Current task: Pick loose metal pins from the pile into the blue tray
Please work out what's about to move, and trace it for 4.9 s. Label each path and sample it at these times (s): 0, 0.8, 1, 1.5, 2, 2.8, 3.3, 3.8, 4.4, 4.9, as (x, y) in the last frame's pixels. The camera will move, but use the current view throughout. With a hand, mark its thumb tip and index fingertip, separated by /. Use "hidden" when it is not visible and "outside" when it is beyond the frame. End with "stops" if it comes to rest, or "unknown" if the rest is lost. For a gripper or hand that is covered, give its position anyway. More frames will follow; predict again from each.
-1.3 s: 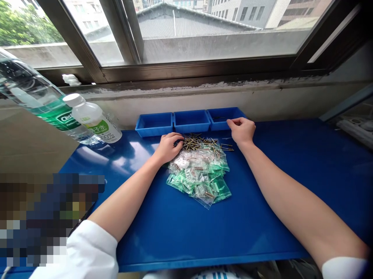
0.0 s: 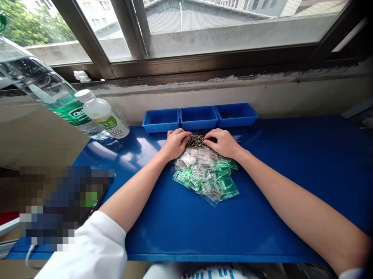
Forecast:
thin metal pin: hidden hidden hidden (198, 141) (199, 137) (227, 116) hidden hidden hidden hidden
left hand: (189, 136)/(192, 135) (191, 136)/(190, 134) (191, 138)/(192, 139) (198, 141)/(197, 144) (195, 136)/(193, 141) (190, 139)/(193, 139) (192, 138)/(193, 139) (190, 132)/(189, 133) (196, 135)/(198, 136) (194, 134)/(195, 136)
right hand: (204, 141)/(204, 141) (205, 139)/(204, 137) (203, 141)/(204, 137) (200, 143)/(198, 144) (203, 138)/(204, 140) (229, 119)/(232, 123) (217, 126)/(218, 128) (203, 139)/(201, 138) (204, 137)/(199, 136) (203, 138)/(202, 139)

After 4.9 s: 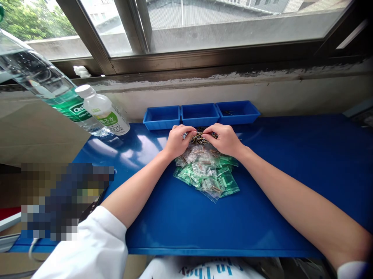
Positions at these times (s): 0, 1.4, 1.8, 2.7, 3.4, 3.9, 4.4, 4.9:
thin metal pin: (199, 133) (228, 114) (228, 113) hidden hidden hidden hidden hidden
left hand: (195, 131)/(196, 133) (194, 140)/(197, 138) (192, 140)/(197, 138) (192, 141)/(197, 140) (194, 140)/(197, 141) (196, 134)/(196, 134) (199, 134)/(200, 135) (198, 134)/(197, 130)
right hand: (204, 135)/(203, 136) (230, 116)/(231, 119) (231, 115)/(233, 119) (210, 130)/(210, 130) (204, 140)/(203, 139) (204, 138)/(202, 137) (202, 138)/(200, 139) (205, 134)/(203, 137)

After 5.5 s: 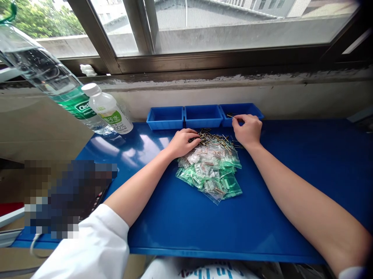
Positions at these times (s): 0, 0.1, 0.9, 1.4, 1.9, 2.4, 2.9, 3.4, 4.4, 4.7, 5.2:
thin metal pin: hidden hidden hidden hidden hidden (201, 133) (205, 130) (229, 116) hidden hidden hidden
left hand: (200, 139)/(201, 139) (200, 139)/(202, 139) (200, 140)/(202, 140) (197, 138)/(200, 138) (195, 132)/(197, 134) (199, 132)/(199, 133) (199, 132)/(197, 131) (196, 138)/(197, 136) (195, 136)/(199, 134) (195, 134)/(199, 134) (199, 131)/(198, 132)
right hand: (235, 119)/(232, 119) (235, 119)/(233, 119) (220, 126)/(219, 125) (210, 141)/(207, 140) (211, 140)/(209, 141) (205, 142)/(203, 140) (210, 131)/(211, 134) (230, 118)/(233, 124) (210, 133)/(210, 131) (206, 141)/(205, 138) (204, 139)/(201, 135)

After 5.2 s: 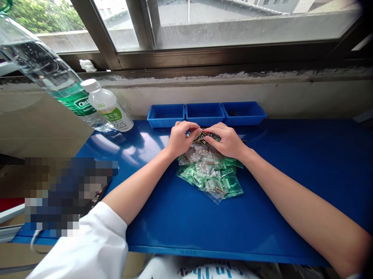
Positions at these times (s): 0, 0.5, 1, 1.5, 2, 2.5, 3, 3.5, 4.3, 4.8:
thin metal pin: (202, 129) (205, 131) (206, 132) (218, 119) (229, 115) hidden hidden hidden hidden hidden
left hand: (201, 130)/(199, 130) (201, 132)/(203, 133) (202, 133)/(203, 133) (196, 134)/(199, 133) (197, 136)/(199, 135) (197, 137)/(199, 135) (197, 137)/(200, 134) (198, 138)/(201, 137) (197, 136)/(201, 137) (204, 137)/(204, 140)
right hand: (205, 138)/(203, 134) (209, 133)/(207, 134) (211, 134)/(208, 136) (223, 122)/(223, 126) (232, 118)/(232, 122) (228, 118)/(229, 122) (206, 141)/(205, 134) (207, 140)/(207, 140) (210, 134)/(209, 136) (205, 138)/(203, 139)

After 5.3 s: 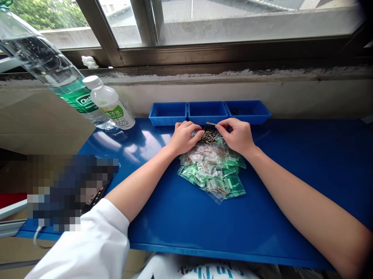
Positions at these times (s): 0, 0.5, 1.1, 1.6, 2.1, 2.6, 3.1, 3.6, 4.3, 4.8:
thin metal pin: (211, 124) (231, 114) hidden hidden hidden hidden hidden hidden hidden hidden
thin metal pin: hidden hidden hidden hidden (205, 130) (206, 131) (226, 115) (234, 113) hidden hidden
left hand: (203, 132)/(202, 131) (198, 134)/(199, 137) (198, 134)/(199, 136) (194, 134)/(200, 133) (204, 130)/(204, 128) (204, 130)/(202, 129) (197, 131)/(198, 130) (198, 134)/(198, 136) (196, 134)/(197, 136) (195, 131)/(196, 134)
right hand: (218, 125)/(218, 128) (234, 115)/(238, 120) (230, 116)/(233, 120) (221, 123)/(223, 126) (208, 136)/(204, 133) (209, 134)/(207, 134) (226, 118)/(228, 124) (232, 116)/(235, 123) (232, 115)/(234, 121) (217, 127)/(219, 131)

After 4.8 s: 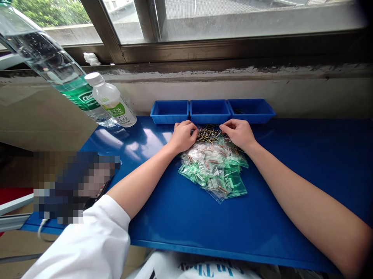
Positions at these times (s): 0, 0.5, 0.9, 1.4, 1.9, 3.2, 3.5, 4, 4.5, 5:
thin metal pin: hidden hidden (210, 133) (232, 110) (238, 112) hidden hidden hidden hidden hidden
thin metal pin: hidden hidden hidden hidden hidden hidden hidden hidden (208, 130) (219, 116)
left hand: (197, 130)/(197, 132) (204, 132)/(204, 133) (205, 132)/(205, 133) (201, 131)/(202, 132) (201, 134)/(200, 136) (198, 134)/(202, 132) (199, 129)/(203, 128) (203, 127)/(203, 124) (206, 128)/(206, 126) (202, 128)/(204, 124)
right hand: (220, 125)/(221, 129) (213, 132)/(212, 131) (213, 133)/(213, 135) (235, 114)/(236, 118) (240, 112)/(242, 117) (216, 130)/(215, 133) (216, 130)/(216, 133) (214, 131)/(211, 131) (211, 132)/(211, 130) (224, 120)/(224, 123)

